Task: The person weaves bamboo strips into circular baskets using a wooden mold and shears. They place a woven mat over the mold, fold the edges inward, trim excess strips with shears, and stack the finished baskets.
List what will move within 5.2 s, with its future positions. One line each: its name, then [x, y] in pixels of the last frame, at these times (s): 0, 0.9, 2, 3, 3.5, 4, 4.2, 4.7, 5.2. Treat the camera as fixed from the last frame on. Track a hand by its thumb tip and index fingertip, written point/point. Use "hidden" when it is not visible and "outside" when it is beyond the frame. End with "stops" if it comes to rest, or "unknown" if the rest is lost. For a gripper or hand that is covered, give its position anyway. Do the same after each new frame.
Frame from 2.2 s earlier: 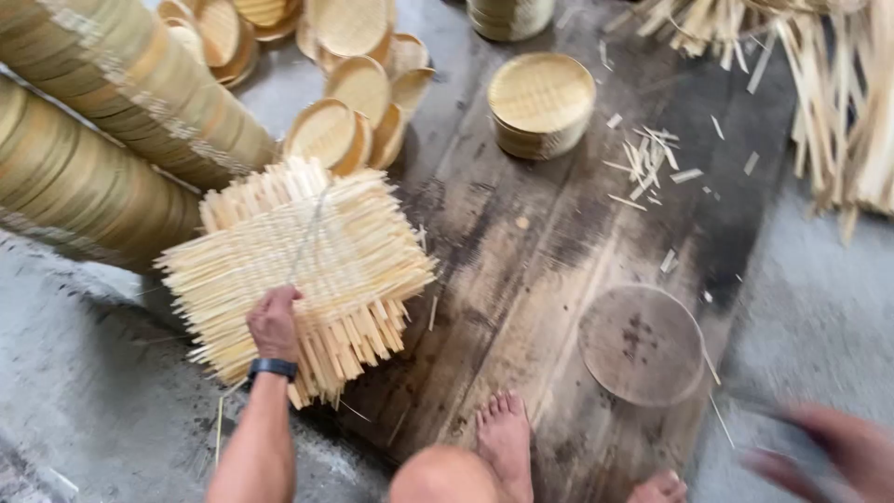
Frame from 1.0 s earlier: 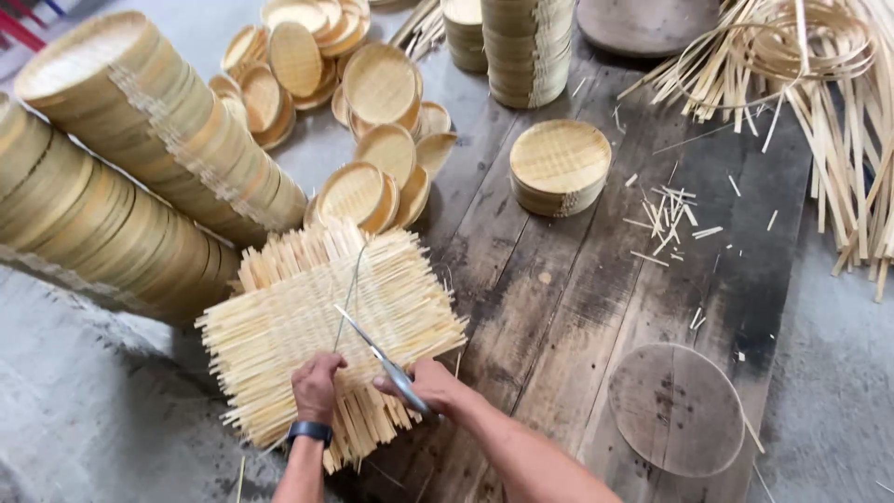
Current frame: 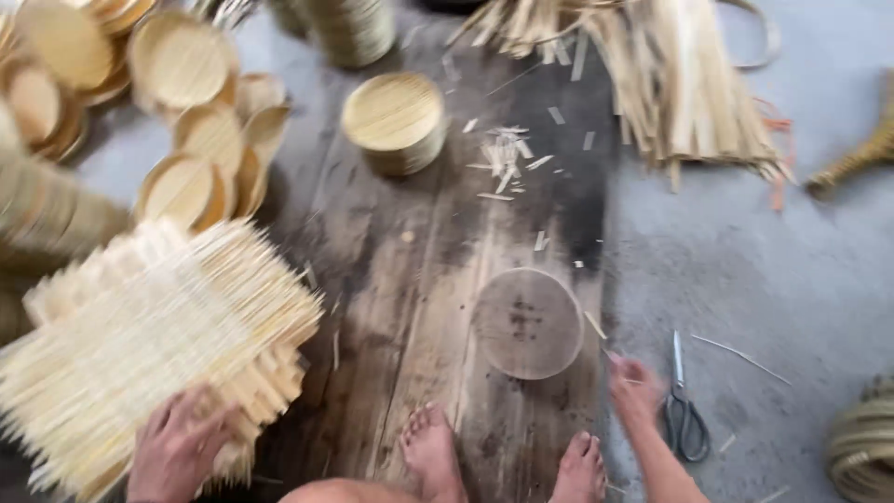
woven bamboo mat: [151, 340] [214, 304] [553, 321] [540, 328] stops
bamboo hoop: hidden hidden hidden hidden hidden outside outside [740, 443] [674, 470]
left hand: [232, 429]/[231, 397] [193, 352]/[198, 340] [494, 316]/[448, 292] [512, 389]/[537, 341] [495, 389]/[526, 343] [535, 388]/[562, 336] [564, 386]/[579, 330] [674, 372]/[680, 348] [603, 310]/[593, 378]
right hand: [617, 368]/[626, 366] [608, 381]/[594, 384] [613, 362]/[602, 354] outside outside outside outside [758, 379]/[771, 363] [626, 377]/[623, 365]

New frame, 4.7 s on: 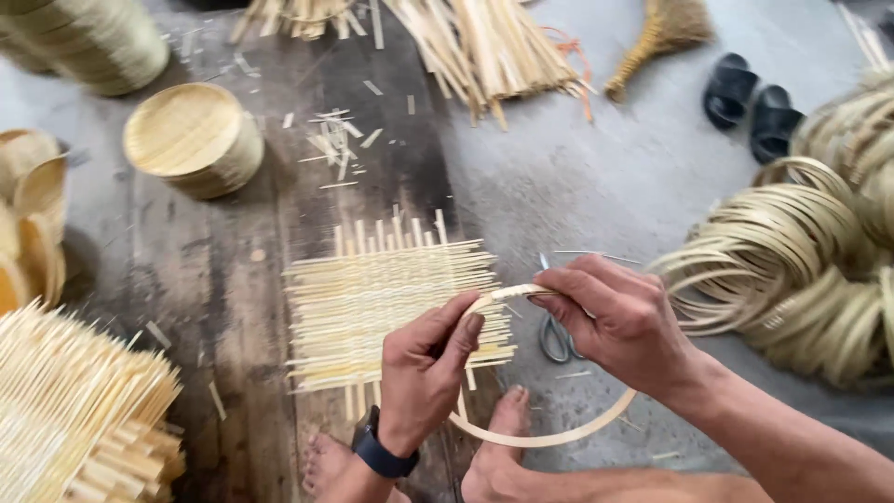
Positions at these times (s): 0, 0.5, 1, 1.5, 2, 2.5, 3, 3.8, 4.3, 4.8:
bamboo hoop: [542, 366] [509, 411] [441, 301] [424, 328] [408, 323] [406, 325] [406, 322] [405, 322] [411, 321] [402, 312]
left hand: [476, 321]/[479, 294] [412, 282]/[422, 353] [341, 296]/[367, 297] [342, 298]/[344, 322] [327, 306]/[332, 311] [346, 326]/[342, 323] [348, 330]/[341, 328] [355, 312]/[349, 311] [394, 259]/[395, 257] [388, 253]/[389, 255]
right hand: [538, 300]/[542, 281] [449, 340]/[440, 331] [533, 270]/[502, 285] [508, 288]/[499, 323] [476, 294]/[468, 295] [460, 300]/[463, 287] [459, 304]/[465, 296] [457, 301]/[461, 293] [388, 378]/[384, 324] [410, 267]/[406, 246]

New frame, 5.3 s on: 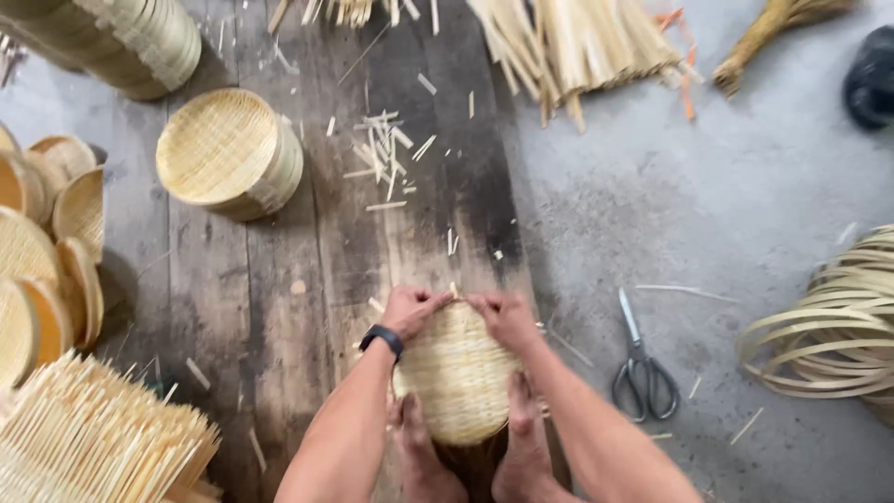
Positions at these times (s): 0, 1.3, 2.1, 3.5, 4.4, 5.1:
metal shears: [640, 366] [640, 366] [612, 396] [584, 405] [568, 363] [572, 361]
round wooden mold: hidden [472, 350] [479, 377] [479, 380] [495, 368] [499, 367]
woven bamboo mat: [458, 370] [478, 359] [494, 397] [497, 398] [502, 385] [498, 373]
bamboo hoop: [458, 370] [472, 357] [479, 385] [476, 389] [491, 376] [492, 373]
left hand: [450, 297]/[440, 312] [466, 416]/[471, 414] [487, 418]/[498, 342] [507, 391]/[479, 347] [512, 394]/[478, 325] [516, 394]/[488, 330]
right hand: [474, 303]/[472, 300] [655, 387]/[660, 379] [592, 414]/[602, 406] [565, 400]/[580, 402] [582, 368]/[595, 351] [577, 367]/[591, 347]

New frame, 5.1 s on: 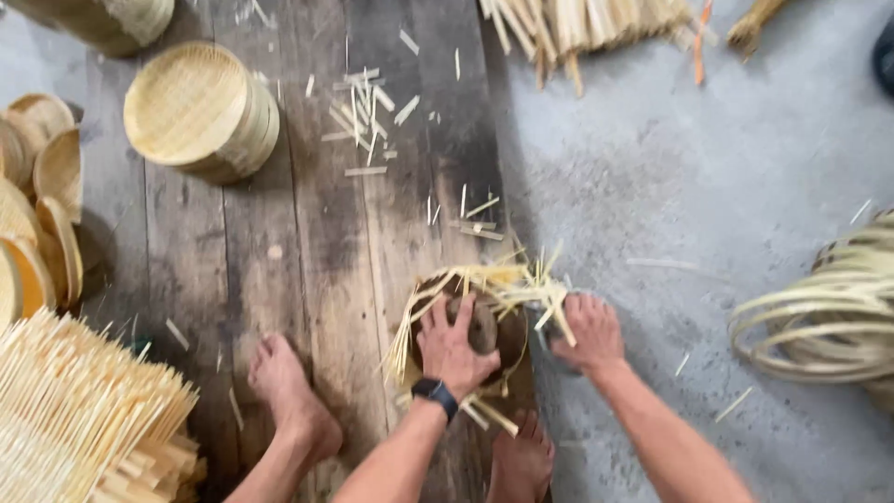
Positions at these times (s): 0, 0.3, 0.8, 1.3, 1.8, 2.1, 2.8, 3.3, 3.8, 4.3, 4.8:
metal shears: [552, 328] [557, 333] [558, 334] [564, 329] [555, 334] [555, 320] [568, 329] [564, 318] [558, 325] [555, 326] [604, 327]
round wooden mold: [475, 333] [473, 340] [475, 338] [467, 336] [474, 347] [467, 342] [466, 342] [469, 343] [465, 344] [469, 345] [478, 355]
woven bamboo mat: [468, 335] [464, 340] [461, 338] [460, 334] [469, 342] [463, 339] [465, 343] [466, 345] [462, 343] [466, 345] [475, 355]
bamboo hoop: [468, 338] [468, 343] [468, 341] [463, 340] [470, 349] [463, 343] [465, 343] [466, 345] [462, 343] [466, 345] [475, 355]
left hand: [492, 358]/[465, 297] [479, 374]/[480, 308] [489, 369]/[463, 298] [487, 374]/[471, 299] [477, 387]/[492, 321] [488, 382]/[483, 305] [487, 381]/[481, 309] [464, 385]/[494, 328] [470, 340]/[453, 289] [453, 304]/[441, 280] [488, 289]/[476, 290]
right hand: [556, 335]/[570, 315] [565, 332]/[578, 314] [562, 334]/[575, 311] [574, 335]/[586, 318] [556, 332]/[577, 309] [569, 330]/[580, 314] [575, 333]/[582, 319] [586, 332]/[590, 316] [581, 342]/[584, 338] [563, 339]/[578, 333] [561, 342]/[576, 324]

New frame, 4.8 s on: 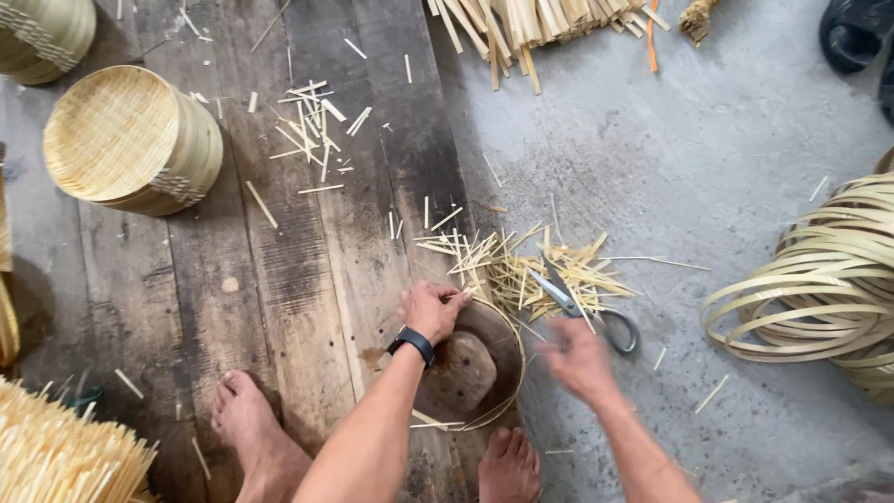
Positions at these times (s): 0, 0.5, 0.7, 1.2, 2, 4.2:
round wooden mold: [462, 363] [464, 372] [466, 379] [466, 353] [471, 366] [629, 399]
woven bamboo mat: [460, 363] [464, 373] [466, 380] [465, 357] [451, 355] [397, 338]
bamboo hoop: [460, 363] [464, 373] [466, 380] [465, 357] [451, 355] [397, 338]
left hand: [468, 294]/[457, 295] [423, 303]/[421, 301] [408, 350]/[401, 348] [410, 375]/[417, 372] [443, 381]/[421, 344] [460, 330]/[433, 305]
right hand: [546, 342]/[559, 322] [518, 356]/[518, 355] [523, 373]/[517, 376] [519, 386]/[509, 386] [456, 403]/[495, 335] [623, 422]/[659, 390]

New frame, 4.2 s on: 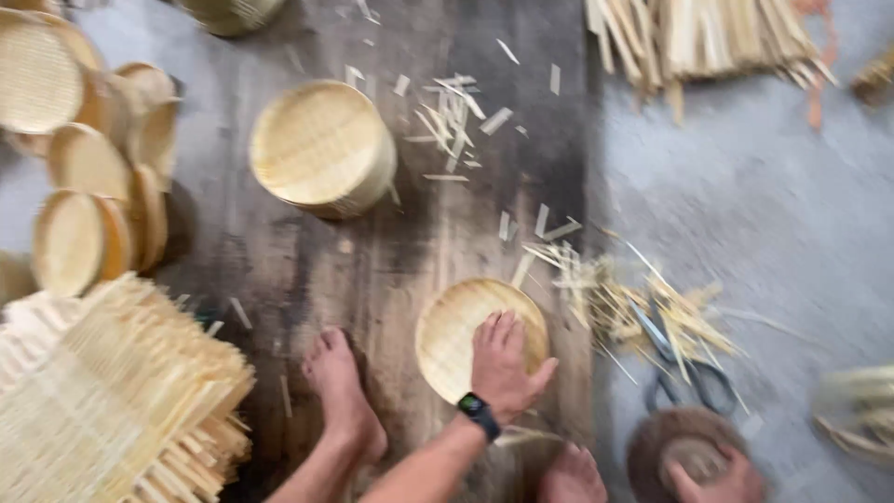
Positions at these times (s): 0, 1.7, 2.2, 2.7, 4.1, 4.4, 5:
round wooden mold: [687, 457] hidden [561, 371] [540, 362] hidden hidden hidden
woven bamboo mat: [479, 342] [304, 134] [308, 156] stops
bamboo hoop: [479, 342] [304, 134] [308, 156] stops
woven bamboo mat: [105, 402] [105, 402] [105, 402] [32, 483] [497, 359] [500, 354] [481, 357]
left hand: [539, 349]/[515, 317] [333, 198]/[327, 174] [494, 352]/[483, 320] [313, 375]/[305, 366] [484, 459]/[509, 449] [470, 378]/[440, 338] [484, 397]/[507, 351]

